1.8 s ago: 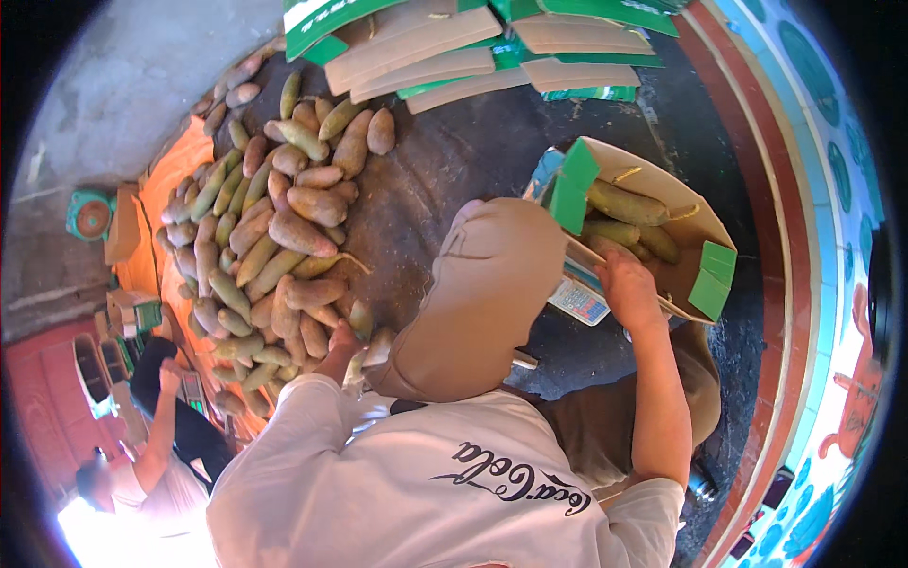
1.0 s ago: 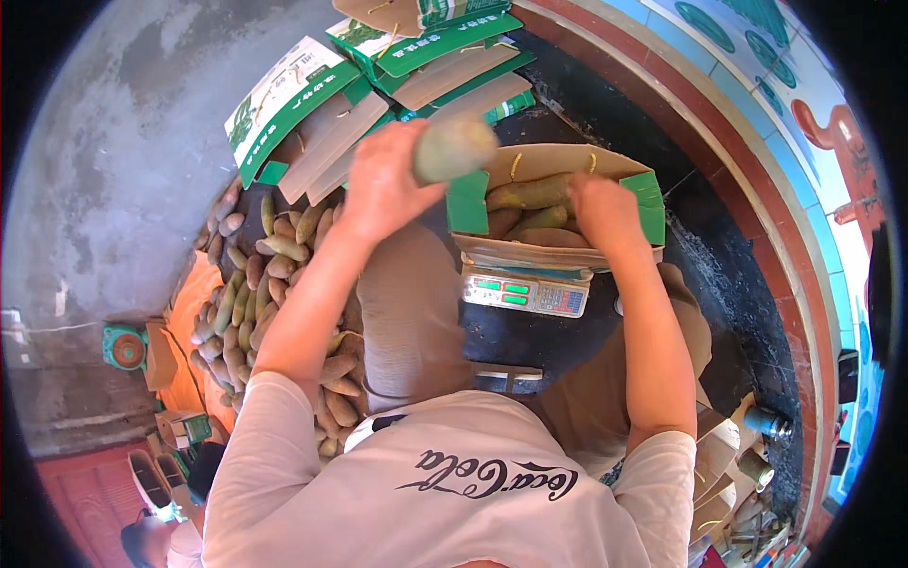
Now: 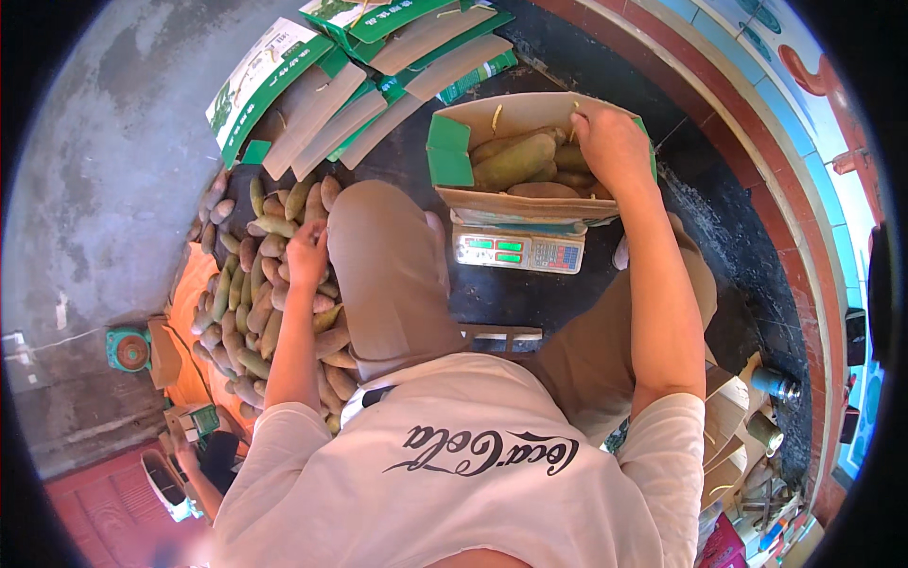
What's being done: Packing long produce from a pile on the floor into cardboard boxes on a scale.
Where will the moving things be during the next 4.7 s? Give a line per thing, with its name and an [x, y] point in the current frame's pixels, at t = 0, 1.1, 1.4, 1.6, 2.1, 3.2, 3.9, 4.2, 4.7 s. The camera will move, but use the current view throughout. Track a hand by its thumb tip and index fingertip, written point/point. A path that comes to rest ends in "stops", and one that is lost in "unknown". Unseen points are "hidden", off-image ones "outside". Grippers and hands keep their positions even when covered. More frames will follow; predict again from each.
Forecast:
plump brown produce: hidden hidden hidden hidden [395, 382] [338, 295] [539, 158] [565, 162] [605, 169]
left hand: [329, 230]/[326, 223] [372, 342]/[373, 336] [402, 353]/[402, 336] [411, 358]/[411, 341] [428, 372]/[429, 357] [357, 299]/[330, 283] [523, 148]/[498, 132] [509, 153]/[506, 135] [384, 133]/[377, 115]
right hand: [582, 118]/[589, 120] [560, 169]/[568, 161] [559, 189]/[566, 177] [534, 204]/[542, 192] [538, 215]/[545, 203] [541, 190]/[548, 180] [598, 138]/[604, 132] [609, 138]/[616, 133] [600, 149]/[609, 145]

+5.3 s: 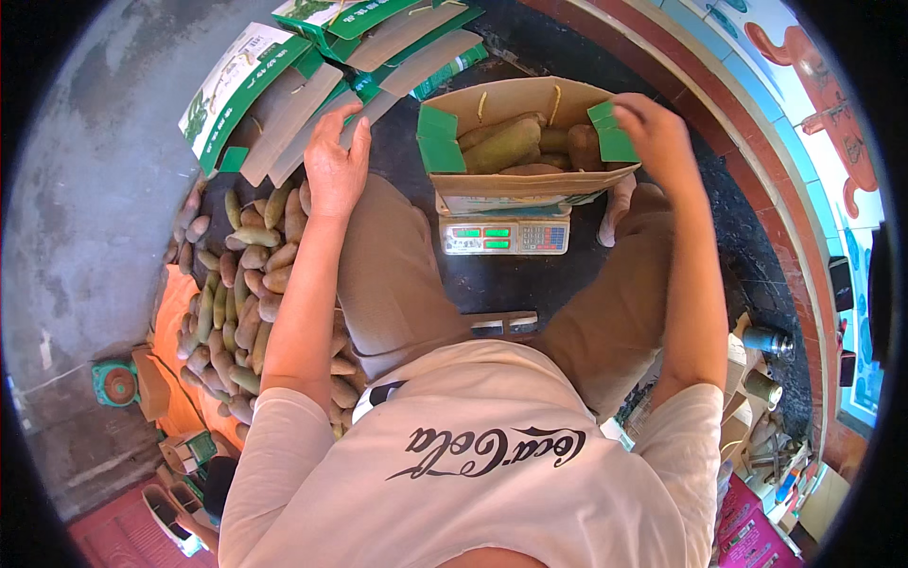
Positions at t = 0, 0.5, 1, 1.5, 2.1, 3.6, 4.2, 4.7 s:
open cardboard box with yellow handles: [733, 362] [733, 362] [691, 380] [700, 335] [724, 232] [716, 236] stops
open cardboard box with yellow handles: [735, 419] [735, 419] [735, 419] [735, 419] [735, 419] [727, 423] [826, 193] [350, 51]
left hand: [364, 123]/[358, 111] [371, 127]/[367, 117] [372, 130]/[371, 121] [377, 129]/[375, 122] [378, 130]/[377, 121] [396, 134]/[394, 125] [465, 152]/[458, 132] [411, 127]/[400, 107]
right hand: [622, 114]/[620, 106] [726, 328]/[745, 326] [683, 364]/[694, 362] [682, 328]/[693, 327] [696, 268]/[703, 258] [719, 410]/[722, 421] [759, 276]/[770, 260] [497, 170]/[478, 135]

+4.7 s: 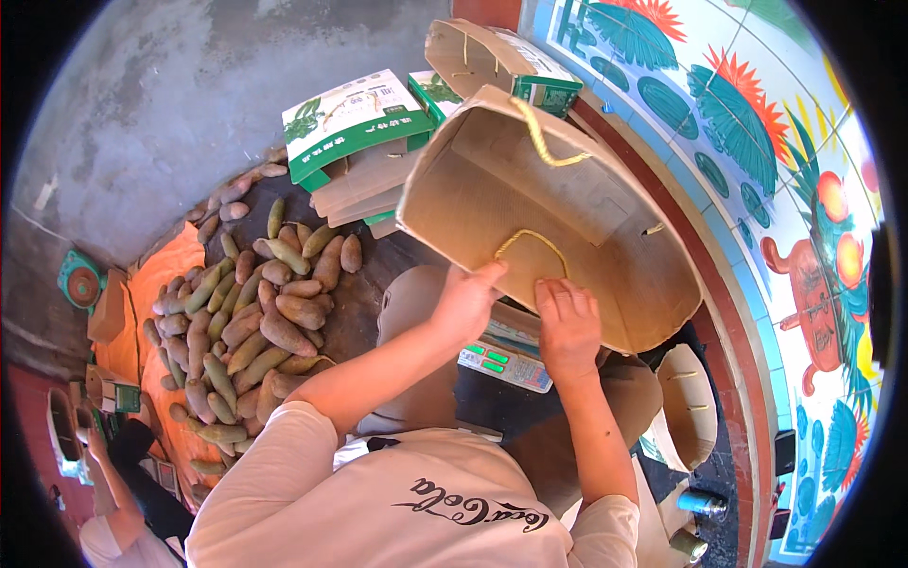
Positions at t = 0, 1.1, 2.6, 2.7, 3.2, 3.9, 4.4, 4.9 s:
cardboard box with green flaps: [514, 321] [514, 321] [514, 321] [514, 321] [514, 321] [561, 292] stops
open cardboard box with yellow handles: [550, 220] [376, 100] [373, 116] stops
left hand: [508, 258]/[502, 237] [361, 136]/[368, 134] [345, 261]/[357, 258] [336, 251]/[348, 247] [359, 217]/[371, 212] [500, 267]/[505, 265] [550, 319]/[551, 315] [554, 334]/[556, 329]
right hand: [548, 314]/[547, 284] [615, 363]/[618, 349] outside outside outside [584, 295]/[585, 291] [596, 270]/[602, 248] [599, 265]/[605, 253]

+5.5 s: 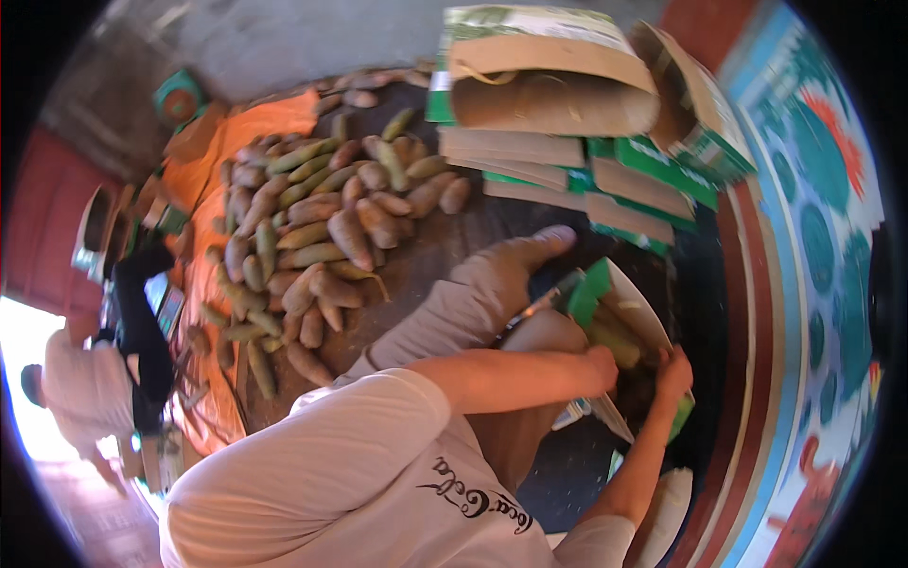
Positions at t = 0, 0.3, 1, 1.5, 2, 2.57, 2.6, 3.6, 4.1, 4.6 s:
cardboard box with green flaps: [629, 351] [616, 363] [567, 517] [536, 547] stops
open cardboard box with yellow handles: [658, 514] [658, 514] [658, 514] [658, 514] [640, 512] [670, 455] [673, 444] [621, 335] [618, 338] [613, 333]
long green produce: [614, 342] [610, 348] [571, 501] [532, 545] [532, 545] [532, 545] [532, 545] hidden hidden hidden
plump brown produce: hidden [622, 413] [530, 547] outside hidden hidden hidden hidden hidden hidden
left hand: [590, 387]/[592, 384] [574, 381]/[571, 380] [532, 503]/[533, 501] [619, 441]/[630, 439] [561, 274]/[573, 261] [546, 266]/[558, 252] [545, 266]/[555, 251] [535, 261]/[541, 248] [546, 271]/[553, 259] [559, 286]/[563, 273]
right hand: [663, 347]/[673, 348] [658, 368]/[666, 374] [586, 551]/[584, 559] outside [612, 513]/[616, 515] [647, 486]/[657, 487] [652, 478]/[662, 477] [617, 378]/[626, 374] [648, 385]/[651, 380] [650, 379]/[649, 377]

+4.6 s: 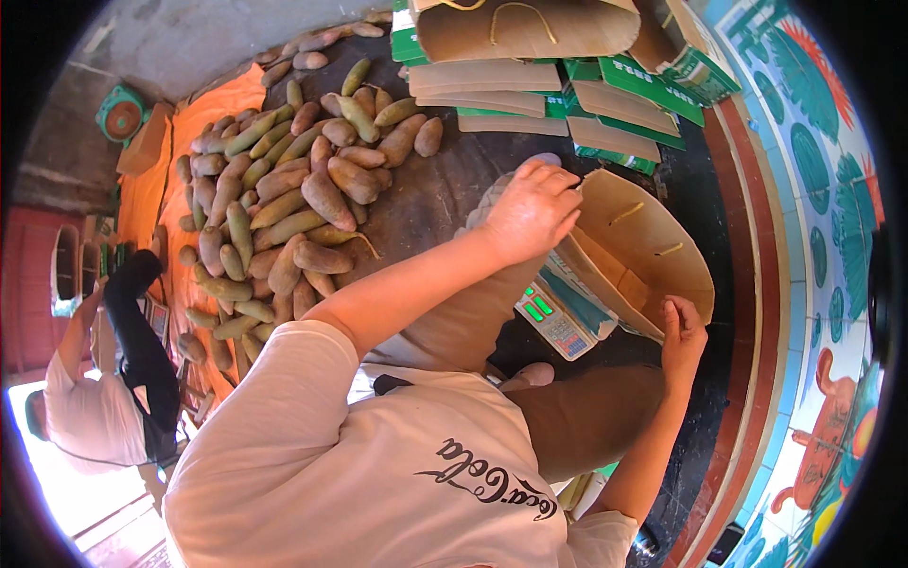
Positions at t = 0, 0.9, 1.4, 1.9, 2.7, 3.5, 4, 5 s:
long brown produce: [324, 258] [324, 258] [329, 256] [386, 214] [630, 201] hidden hidden hidden
left hand: [575, 214]/[579, 201] [315, 259]/[305, 239] [330, 272]/[306, 259] [373, 224]/[346, 213] [612, 204]/[590, 156] [607, 264]/[607, 250] [437, 174]/[437, 164] [322, 298]/[309, 289]
right hand: [673, 304]/[671, 302] [706, 327]/[703, 326] [697, 316]/[694, 318] [644, 313]/[650, 308] [621, 308]/[626, 299] [625, 307]/[629, 301] [624, 312]/[630, 301] [617, 294]/[623, 285]

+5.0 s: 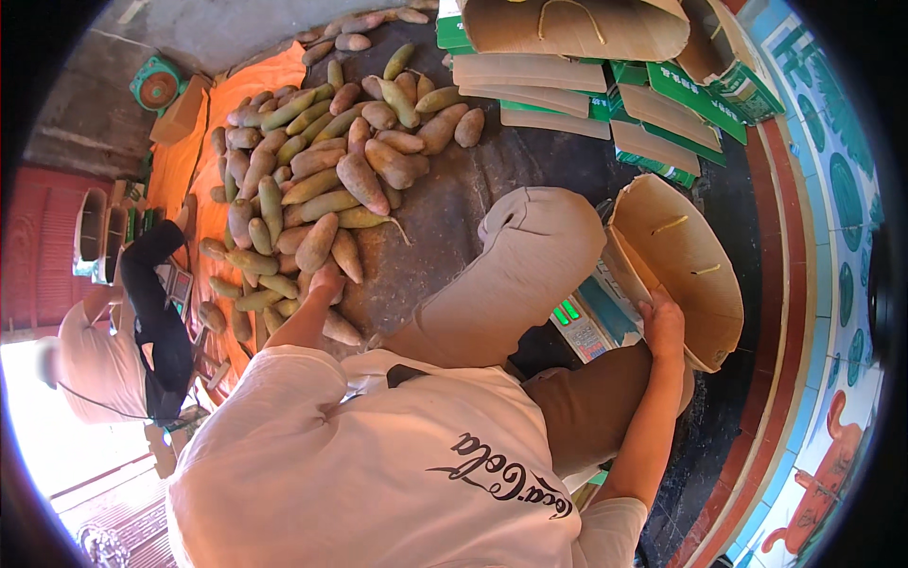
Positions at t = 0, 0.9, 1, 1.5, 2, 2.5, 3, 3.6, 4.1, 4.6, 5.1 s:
long brown produce: [340, 328] [340, 328] [340, 328] [340, 328] [332, 334] [339, 330] [328, 330] [339, 324] [328, 328] [349, 316] [420, 163]
left hand: [347, 280]/[335, 270] [325, 255]/[312, 232] [330, 255]/[316, 232] [319, 269]/[304, 252] [346, 335]/[333, 340] [355, 313]/[360, 320] [351, 321]/[354, 327] [343, 334]/[341, 340] [330, 330]/[322, 334] [343, 318]/[331, 321] [393, 180]/[377, 179]
right hand: [645, 305]/[652, 296] [646, 307]/[652, 294] [647, 308]/[653, 296] [651, 308]/[661, 304] [655, 313]/[664, 303] [661, 321]/[665, 303] [652, 314]/[656, 303] [646, 304]/[652, 299] [637, 300]/[646, 295] stops

